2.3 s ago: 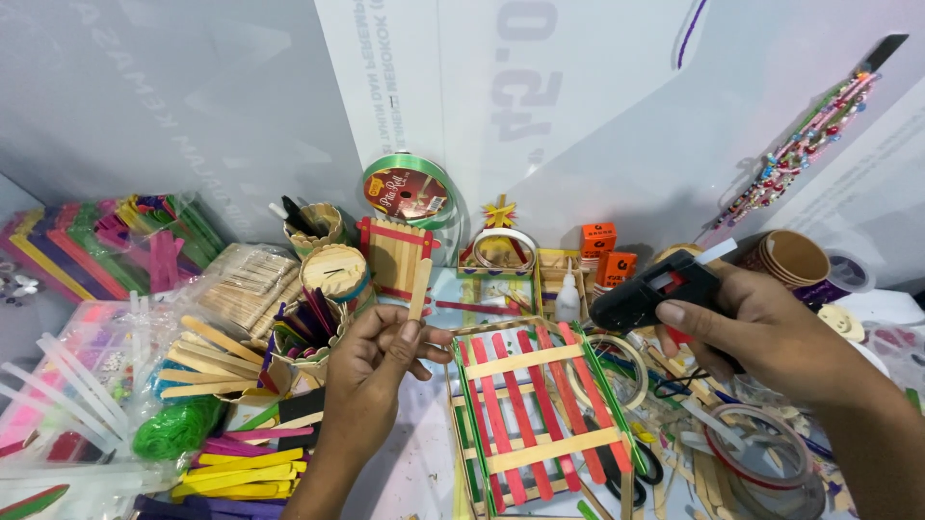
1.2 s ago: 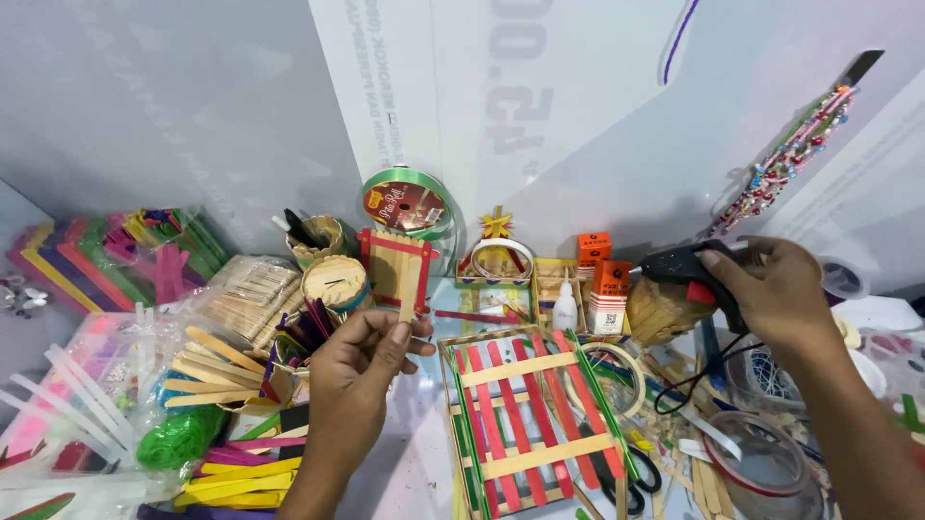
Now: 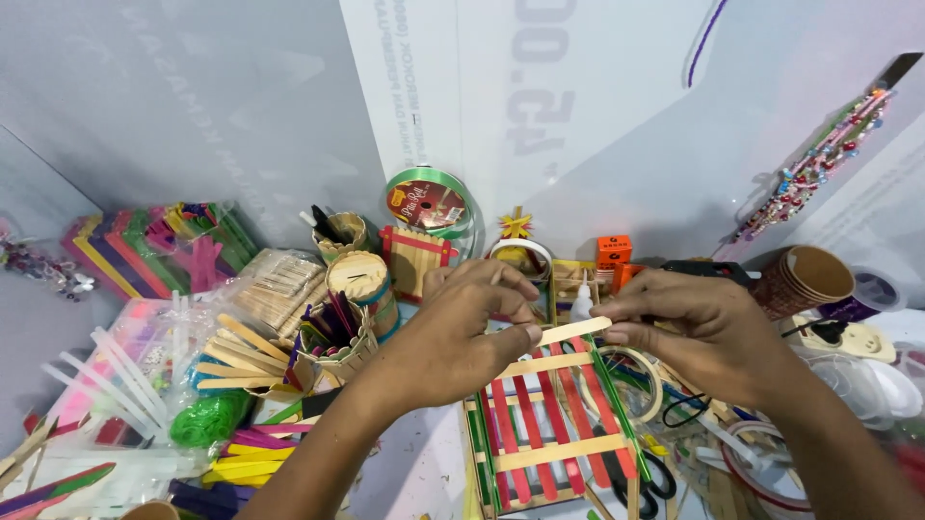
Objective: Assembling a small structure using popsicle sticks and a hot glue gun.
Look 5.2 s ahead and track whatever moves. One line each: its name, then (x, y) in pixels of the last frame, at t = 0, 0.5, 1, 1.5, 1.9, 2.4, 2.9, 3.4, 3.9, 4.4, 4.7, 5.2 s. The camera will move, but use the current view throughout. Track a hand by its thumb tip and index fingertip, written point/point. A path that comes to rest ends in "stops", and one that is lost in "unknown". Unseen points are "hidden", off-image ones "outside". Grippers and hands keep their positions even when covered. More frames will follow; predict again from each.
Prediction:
plain wooden popsicle stick: (568, 332) (562, 324) (534, 335) (534, 338) (534, 340) (535, 341) (535, 343) (538, 367) (536, 405) stops
red and green popsicle stick structure: (551, 420) (551, 420) (551, 420) (551, 420) (551, 420) (551, 420) (550, 423) (540, 422) (533, 431) stops
left hand: (535, 331)/(525, 345) (547, 310)/(533, 339) (442, 323)/(447, 350) (468, 337)/(475, 348) (471, 341)/(477, 352) (471, 340)/(476, 356) (469, 339)/(482, 361) (463, 384)/(475, 367) (443, 420)/(459, 394) (454, 415)/(457, 397) (455, 415)/(458, 398) (457, 422)/(461, 402)
right hand: (612, 337)/(589, 310) (612, 338)/(597, 302) (608, 337)/(591, 315) (603, 339)/(585, 322) (609, 339)/(588, 318) (609, 310)/(603, 347) (595, 326)/(590, 332) (611, 371)/(603, 352) (619, 389)/(609, 385) (613, 393)/(602, 389) stops

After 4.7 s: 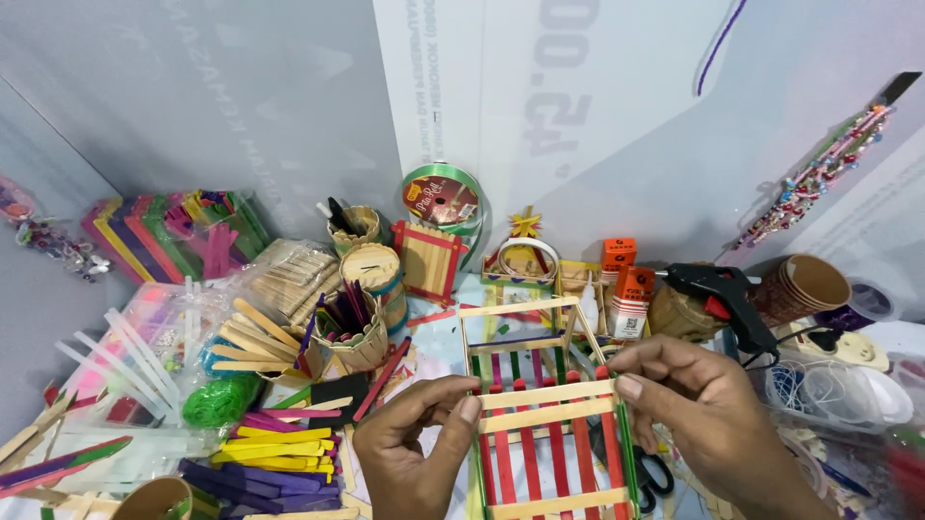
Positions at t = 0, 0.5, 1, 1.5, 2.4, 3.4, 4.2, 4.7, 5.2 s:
left hand: (473, 398)/(475, 382) (474, 404)/(478, 386) (461, 418)/(472, 387) (468, 410)/(473, 387) stops

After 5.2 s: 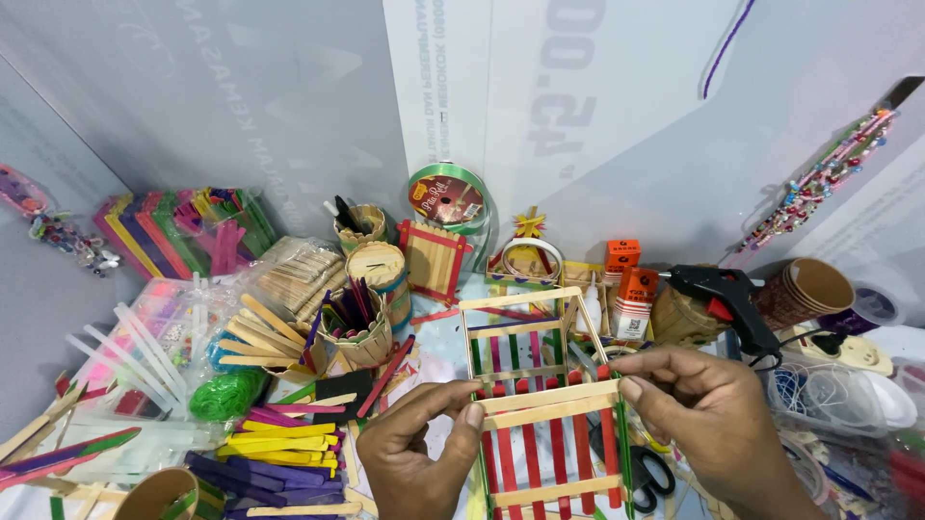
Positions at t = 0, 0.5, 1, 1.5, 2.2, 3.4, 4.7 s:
plain wooden popsicle stick: (549, 396) (550, 397) (551, 399) (551, 400) (551, 399) (554, 385) (555, 348)
left hand: (476, 404)/(476, 382) (476, 403)/(478, 384) (480, 406)/(476, 379) (481, 406)/(479, 383) (480, 403)/(480, 385) (464, 399)/(473, 365) (428, 375)/(450, 388)
right hand: (625, 382)/(611, 369) (624, 384)/(609, 363) (624, 388)/(609, 361) (622, 387)/(608, 370) (622, 387)/(609, 368) (646, 364)/(612, 356) (624, 368)/(613, 327)

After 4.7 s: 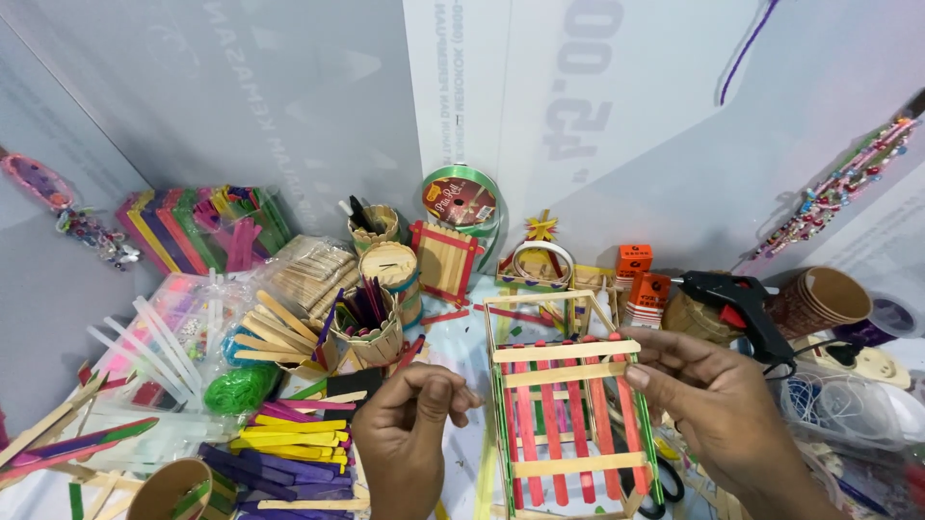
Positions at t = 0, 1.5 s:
left hand: (440, 373)/(461, 387) (489, 367)/(492, 379)

